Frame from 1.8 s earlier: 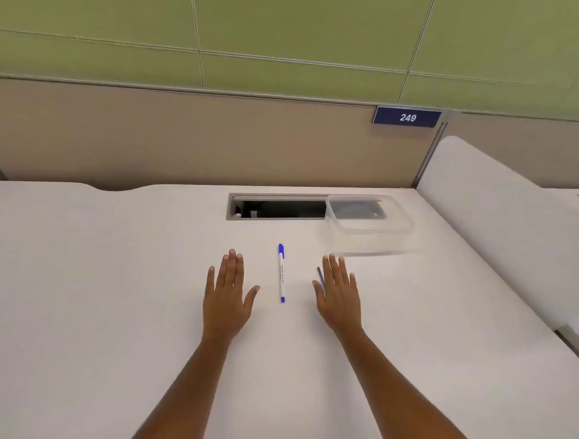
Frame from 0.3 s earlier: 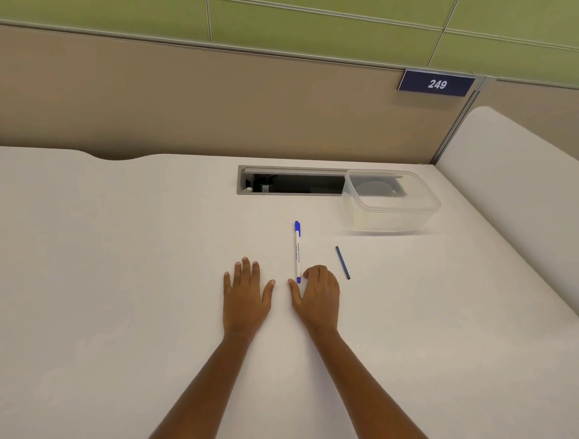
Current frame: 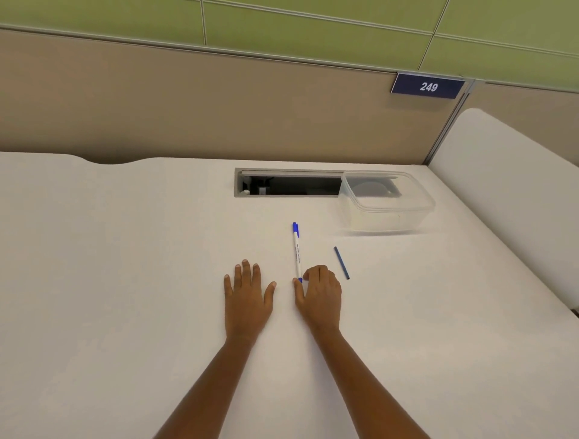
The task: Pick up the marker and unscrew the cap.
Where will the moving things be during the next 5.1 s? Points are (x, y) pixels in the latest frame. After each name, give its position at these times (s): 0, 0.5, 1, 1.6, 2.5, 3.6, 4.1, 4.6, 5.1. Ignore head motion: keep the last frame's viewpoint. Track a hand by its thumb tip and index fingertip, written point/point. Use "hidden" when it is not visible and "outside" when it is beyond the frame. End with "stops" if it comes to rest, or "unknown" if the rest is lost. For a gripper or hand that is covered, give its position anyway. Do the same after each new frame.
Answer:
white marker with blue cap: (298, 253) (283, 263) (279, 272) (265, 271) (261, 274) (260, 274) stops
left hand: (269, 276)/(256, 291) (266, 272)/(263, 267) (278, 267)/(289, 278) (278, 270)/(281, 271) (272, 275)/(278, 276) (271, 272)/(276, 274) stops
right hand: (298, 280)/(306, 284) (317, 278)/(314, 277) (318, 275)/(315, 274) (306, 280)/(301, 278) (302, 284)/(302, 295) (300, 278)/(303, 289) (297, 287)/(301, 289) (296, 277)/(299, 296) (294, 277)/(295, 286)

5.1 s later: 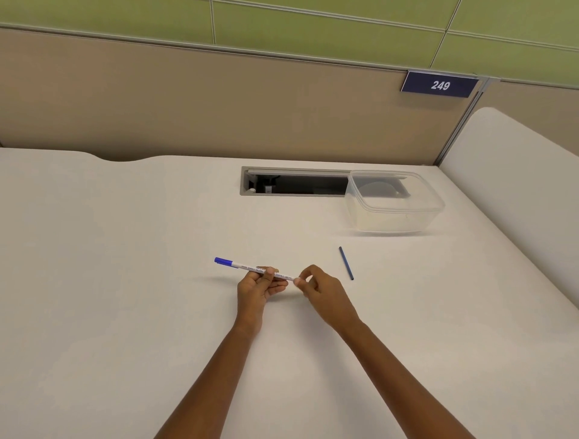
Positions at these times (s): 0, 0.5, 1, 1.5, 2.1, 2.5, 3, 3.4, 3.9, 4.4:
right hand: (296, 276)/(298, 285) (300, 280)/(300, 290) (302, 272)/(300, 298) (301, 279)/(299, 288) (299, 276)/(301, 286) (300, 277)/(302, 282) (304, 272)/(303, 292) (301, 282)/(304, 283) (303, 270)/(303, 292) (306, 281)/(304, 281)

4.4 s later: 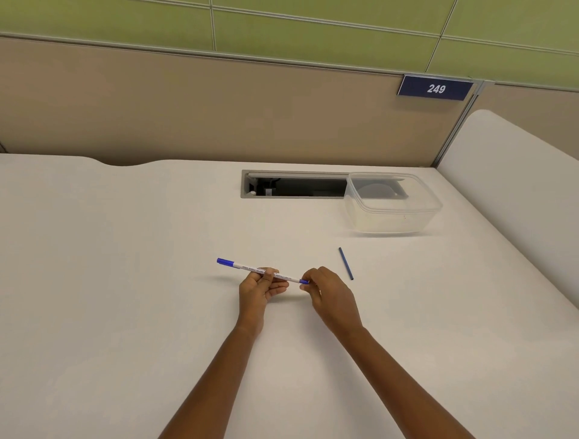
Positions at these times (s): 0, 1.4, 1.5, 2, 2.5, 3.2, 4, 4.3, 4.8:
right hand: (306, 281)/(305, 281) (301, 284)/(302, 284) (305, 284)/(303, 285) (306, 274)/(298, 290) (302, 280)/(302, 286) (299, 285)/(300, 287) (297, 281)/(302, 289) (302, 282)/(303, 298) (310, 271)/(303, 284)

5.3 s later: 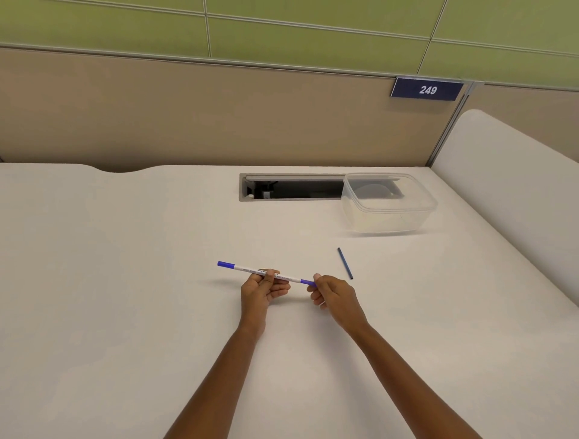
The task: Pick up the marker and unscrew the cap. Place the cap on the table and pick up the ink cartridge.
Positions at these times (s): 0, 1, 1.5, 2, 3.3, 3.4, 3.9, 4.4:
white marker with blue cap: (260, 272) (259, 272) (259, 272) (259, 272) (318, 245) (323, 240) (300, 257) (315, 243)
short blue end cap: (308, 282) (314, 281) (334, 276) (329, 278) hidden hidden (331, 279) (331, 279)
left hand: (270, 270)/(279, 274) (271, 270)/(278, 273) (270, 271)/(278, 273) (270, 271)/(278, 274) (262, 286)/(259, 284) (262, 282)/(259, 276) (263, 276)/(251, 257) (264, 277)/(252, 258)
right hand: (315, 276)/(307, 289) (327, 283)/(322, 292) (345, 278)/(344, 283) (336, 282)/(341, 281) (304, 270)/(300, 270) (307, 264)/(302, 263) (289, 268)/(289, 268) (298, 250)/(298, 252)

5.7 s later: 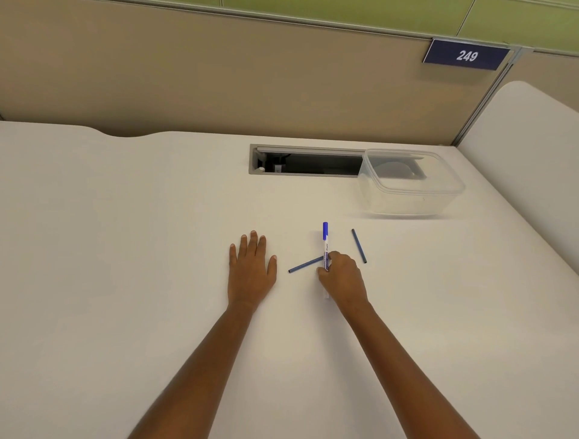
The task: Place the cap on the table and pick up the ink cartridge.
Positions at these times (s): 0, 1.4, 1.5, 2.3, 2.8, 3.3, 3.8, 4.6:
white marker with blue cap: (326, 253) (316, 244) stops
dark blue ink cartridge: (307, 264) (307, 264) (292, 268) (301, 256) (364, 204) (398, 165) (393, 188) (392, 192)
left hand: (272, 257)/(260, 235) (273, 256)/(261, 239) (273, 255)/(261, 239) (273, 259)/(262, 250) (282, 235)/(272, 218) (291, 218)/(281, 203) (290, 224)/(280, 223) (291, 219)/(280, 206)
right hand: (325, 268)/(328, 270) (307, 260)/(303, 244) (301, 268)/(294, 256) (310, 254)/(305, 254) (368, 208)/(365, 204) (406, 168)/(399, 168) (393, 194)/(390, 190) (399, 166)/(392, 164)

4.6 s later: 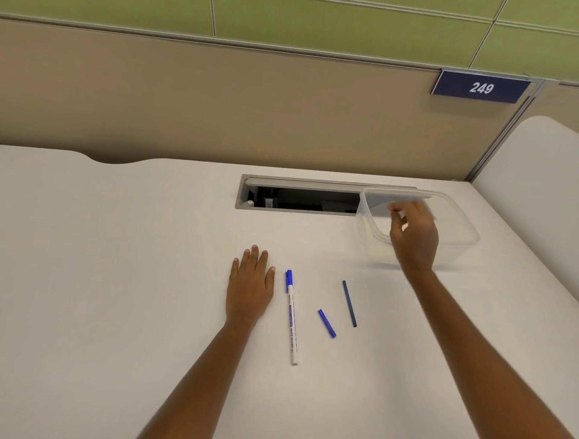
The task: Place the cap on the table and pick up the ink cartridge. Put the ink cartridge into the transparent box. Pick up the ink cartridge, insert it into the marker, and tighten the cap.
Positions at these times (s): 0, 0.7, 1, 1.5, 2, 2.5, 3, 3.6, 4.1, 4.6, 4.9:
white marker with blue cap: (292, 317) (292, 317) (289, 328) (276, 311) (233, 316) (229, 324) (226, 334) (224, 332) (223, 329) (225, 324) (224, 331)
short blue end cap: (327, 323) (327, 323) (327, 323) (327, 323) (327, 323) (327, 323) hidden hidden hidden (326, 321) (315, 317)
dark blue ink cartridge: (349, 303) (349, 303) (349, 303) (349, 303) (346, 302) (344, 302) (324, 297) (316, 298) (295, 282) hidden hidden
left hand: (271, 267)/(263, 248) (262, 310)/(260, 305) (261, 324)/(259, 318) (269, 313)/(277, 308) (259, 300)/(265, 302) (259, 305)/(263, 306) (260, 310)/(264, 310) (257, 310)/(263, 309) (252, 305)/(258, 303) (253, 298)/(260, 296) (255, 309)/(259, 307)
right hand: (399, 213)/(391, 209) (299, 324)/(298, 310) (291, 341)/(294, 338) (295, 322)/(290, 313) (333, 300)/(327, 301) (360, 315)/(354, 313) (309, 300)/(309, 298) (300, 297)/(293, 297) (288, 308)/(287, 290) (327, 330)/(336, 324) (327, 328)/(323, 329)

